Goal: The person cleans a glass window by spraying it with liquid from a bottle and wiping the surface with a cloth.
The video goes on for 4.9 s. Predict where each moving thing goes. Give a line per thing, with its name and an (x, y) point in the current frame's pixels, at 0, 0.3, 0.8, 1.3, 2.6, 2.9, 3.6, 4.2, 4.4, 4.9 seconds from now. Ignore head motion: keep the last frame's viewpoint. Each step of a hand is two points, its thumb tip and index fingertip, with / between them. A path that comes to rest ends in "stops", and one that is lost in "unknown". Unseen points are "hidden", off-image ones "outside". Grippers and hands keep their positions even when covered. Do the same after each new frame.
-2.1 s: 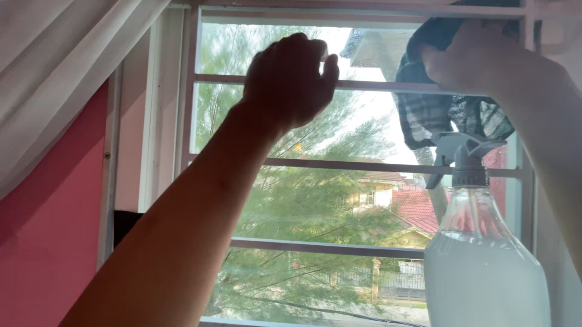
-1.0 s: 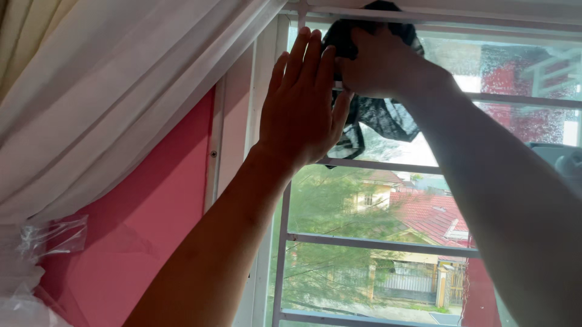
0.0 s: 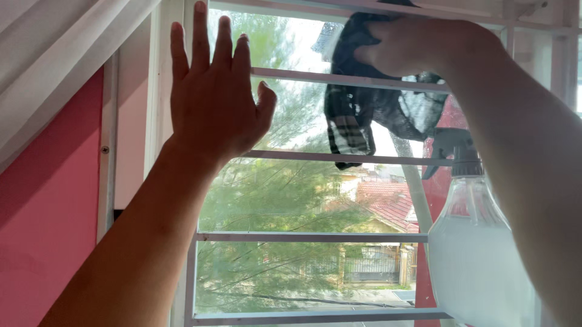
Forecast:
dark plaid cloth: (377, 86) (423, 82) (426, 94) (392, 92) (326, 37) (315, 73) (221, 115) (176, 121) (126, 159) (85, 188)
clear spray bottle with grey trigger: (473, 245) (473, 245) (473, 245) (473, 245) (473, 245) (473, 245) (483, 229) (487, 241) (487, 300) outside
left hand: (261, 81)/(238, 34) (291, 73)/(275, 28) (280, 76)/(269, 40) (268, 95)/(253, 50) (349, 46)/outside (333, 85)/outside (228, 156)/(166, 89) (194, 158)/(106, 76) (149, 195)/(41, 116) (90, 236)/(9, 141)
right hand: (356, 53)/(367, 24) (415, 54)/(426, 28) (436, 67)/(452, 27) (390, 67)/(391, 34) unknown

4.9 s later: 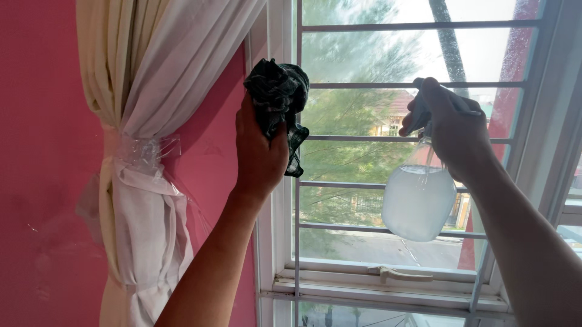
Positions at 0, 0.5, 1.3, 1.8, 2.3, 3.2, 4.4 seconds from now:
dark plaid cloth: (278, 102) (283, 99) (334, 66) (347, 45) (335, 49) (334, 64) (333, 48)
clear spray bottle with grey trigger: (424, 174) (449, 173) (465, 155) (457, 159) (436, 180) (426, 188) (423, 190)
left hand: (279, 123)/(254, 82) (283, 118)/(257, 80) (331, 79)/(321, 45) (343, 56)/(340, 29) (344, 60)/(321, 47) (334, 67)/(318, 53) (346, 66)/(322, 31)
right hand: (427, 85)/(409, 98) (448, 86)/(433, 98) (472, 69)/(445, 74) (466, 82)/(442, 95) (425, 106)/(418, 124) (422, 116)/(421, 135) (420, 126)/(425, 126)

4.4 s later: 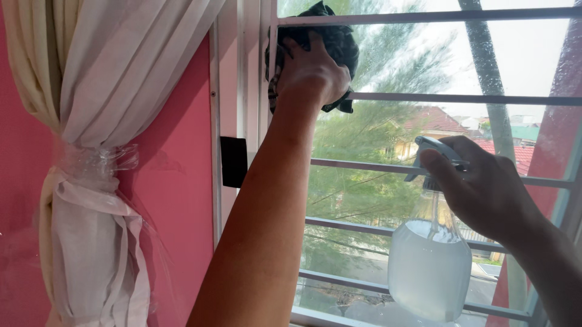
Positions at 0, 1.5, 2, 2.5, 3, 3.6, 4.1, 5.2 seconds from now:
dark plaid cloth: (320, 50) (325, 54) (334, 84) (308, 67) (331, 59) (336, 57) (313, 72) (326, 68)
left hand: (336, 72)/(308, 28) (333, 74)/(316, 31) (330, 85)/(326, 64) (344, 76)/(299, 49) (337, 74)/(338, 25) (345, 80)/(350, 24) (336, 70)/(319, 72) (349, 80)/(339, 35)
right hand: (426, 156)/(437, 155) (484, 110)/(480, 112) (487, 114)/(481, 113) (486, 114)/(481, 114) (484, 113)/(483, 109) (477, 108)/(478, 111) (482, 111)/(482, 111) (477, 107)/(476, 101)

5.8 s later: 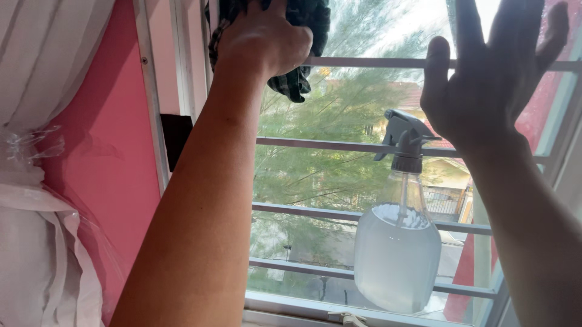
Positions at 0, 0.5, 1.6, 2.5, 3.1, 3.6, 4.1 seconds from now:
dark plaid cloth: (277, 29) (288, 36) (314, 60) (284, 73) (289, 77) (295, 77) (304, 76)
left hand: (295, 37)/outside (302, 38)/(298, 41) (317, 48)/(318, 65) (303, 31)/(293, 52) (319, 32)/(311, 52) (312, 31)/(302, 44) (317, 32)/(307, 44)
right hand: (438, 55)/outside (448, 60)/(470, 5) (456, 76)/(459, 28) (468, 78)/(463, 74) (464, 75)/(462, 71) (466, 77)/(464, 72) (464, 74)/(462, 67)

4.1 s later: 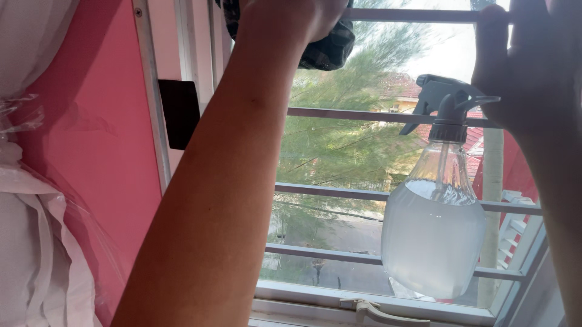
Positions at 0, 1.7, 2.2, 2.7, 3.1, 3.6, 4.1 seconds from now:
dark plaid cloth: (320, 41) (327, 67) (320, 65) (313, 62) (319, 60) (323, 53) (306, 57)
left hand: outside/(324, 4) (355, 0)/(350, 16) unknown
right hand: (511, 32)/(508, 24) (504, 42)/(504, 31) (505, 41)/(505, 30) (501, 42)/(503, 29) (506, 35)/(506, 25) (505, 42)/(502, 23) (505, 44)/(505, 29)

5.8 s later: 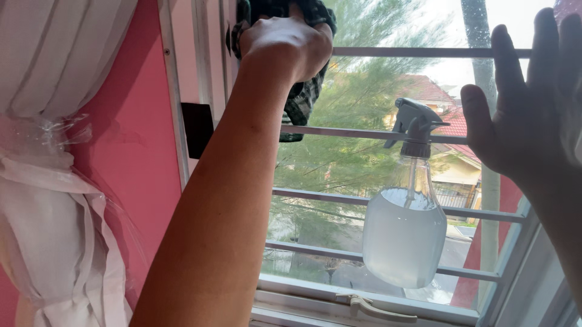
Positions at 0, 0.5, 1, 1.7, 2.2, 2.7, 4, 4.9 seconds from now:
dark plaid cloth: (300, 50) (340, 19) (288, 19) (326, 37) (296, 16) (297, 56) (291, 27) (323, 38)
left hand: (315, 27)/(288, 19) (378, 26)/(356, 4) (314, 13)/outside (360, 46)/(353, 48) (330, 20)/outside (313, 27)/(297, 41) (312, 16)/outside (351, 24)/(339, 17)
right hand: (471, 97)/(508, 46) (474, 94)/(504, 49) (479, 97)/(508, 54) (478, 92)/(507, 55) (482, 93)/(510, 54) (483, 93)/(512, 50) (479, 99)/(508, 57) (483, 100)/(508, 56)

